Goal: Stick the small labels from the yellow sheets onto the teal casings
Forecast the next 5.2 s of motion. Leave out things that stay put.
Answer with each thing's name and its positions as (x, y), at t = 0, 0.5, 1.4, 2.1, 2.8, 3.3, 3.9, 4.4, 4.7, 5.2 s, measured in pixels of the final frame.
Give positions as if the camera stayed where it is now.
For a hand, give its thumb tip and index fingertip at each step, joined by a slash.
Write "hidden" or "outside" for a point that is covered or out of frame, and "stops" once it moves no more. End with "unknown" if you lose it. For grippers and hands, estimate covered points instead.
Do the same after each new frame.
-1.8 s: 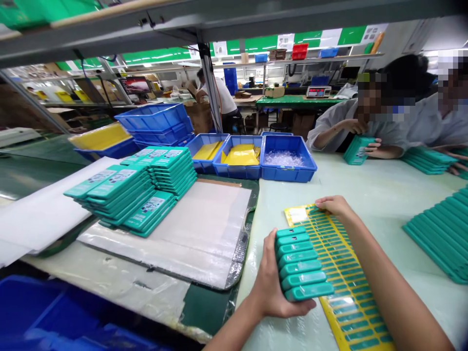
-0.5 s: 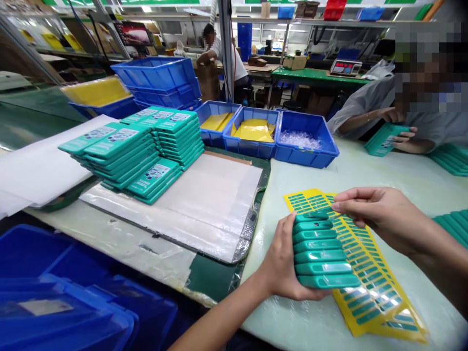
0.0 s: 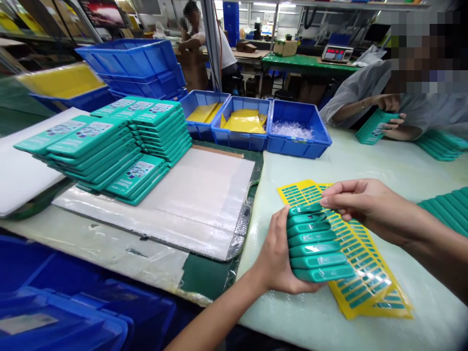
stack of teal casings: (314, 244) (313, 244) (312, 241) (314, 242) (313, 244) (310, 241) (309, 239) (310, 241) (309, 238) (308, 236)
left hand: (329, 295)/(289, 210) (326, 292)/(284, 208) (327, 290)/(287, 208) (328, 292)/(290, 209) (323, 294)/(291, 209) (315, 289)/(288, 203) (316, 287)/(289, 203) (322, 293)/(294, 202) (319, 290)/(290, 202) (317, 286)/(287, 201)
right hand: (313, 207)/(324, 204) (311, 208)/(318, 201) (319, 198)/(313, 194) (319, 206)/(307, 202) (311, 206)/(307, 207) (314, 204)/(316, 218) (312, 219)/(304, 218) (299, 201)/(301, 209) (310, 196)/(310, 202) (317, 201)/(318, 207)

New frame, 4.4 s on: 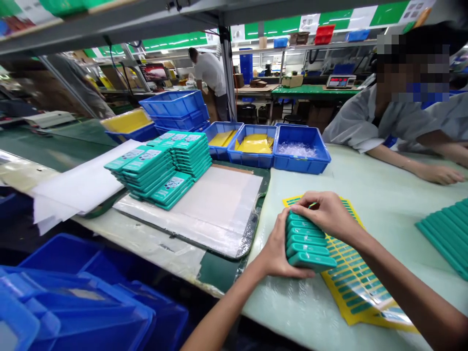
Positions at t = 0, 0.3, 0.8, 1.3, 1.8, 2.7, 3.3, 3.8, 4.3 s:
left hand: (318, 288)/(293, 208) (316, 286)/(290, 208) (315, 283)/(288, 208) (315, 281)/(286, 207) (313, 280)/(288, 208) (316, 280)/(285, 206) stops
right hand: (293, 205)/(298, 213) (302, 201)/(304, 206) (307, 204)/(308, 209) (309, 211)/(309, 216) (296, 221)/(300, 229) (328, 215)/(328, 222) (309, 237)/(307, 244) (324, 236)/(320, 244) (336, 234)/(330, 237)

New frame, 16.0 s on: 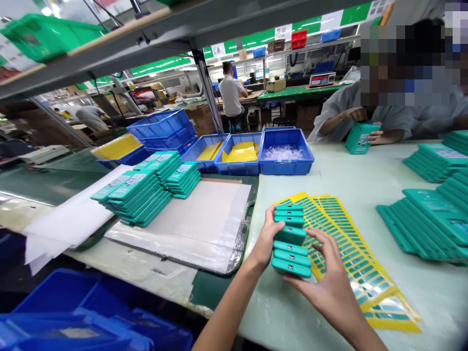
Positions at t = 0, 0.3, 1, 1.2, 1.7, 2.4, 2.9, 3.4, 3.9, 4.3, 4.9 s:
small teal label: hidden hidden hidden hidden hidden hidden (295, 193) (284, 210) (308, 202) (294, 209) (284, 211)
left hand: (287, 220)/(284, 206) (286, 219)/(283, 206) (278, 233)/(282, 208) (311, 272)/(276, 207) (311, 269)/(274, 210) (315, 277)/(275, 212) (316, 278)/(276, 211) (317, 277)/(275, 209) stops
right hand: (287, 266)/(305, 233) (288, 260)/(306, 225) (285, 265)/(299, 208) (303, 269)/(306, 220) (317, 205)/(315, 206) (301, 199)/(301, 200) (298, 189)/(305, 191) (287, 202)/(293, 206) (304, 191)/(311, 190) (301, 200)/(305, 198) (289, 208)/(291, 209)

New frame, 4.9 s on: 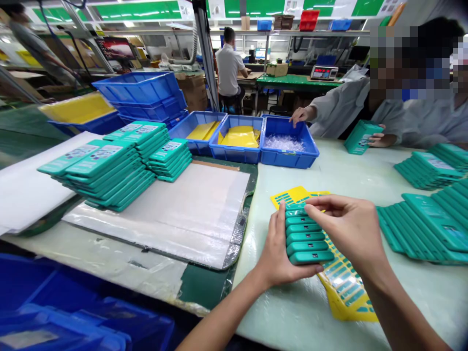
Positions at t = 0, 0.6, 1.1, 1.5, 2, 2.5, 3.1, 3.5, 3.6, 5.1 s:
right hand: (307, 205)/(304, 205) (312, 193)/(311, 196) (301, 196)/(308, 198) (297, 200)/(303, 198) (301, 197)/(307, 197) (299, 197)/(305, 195) (297, 197)/(301, 196) (299, 198)/(304, 199) (298, 198)/(304, 198) (309, 210)/(315, 215)

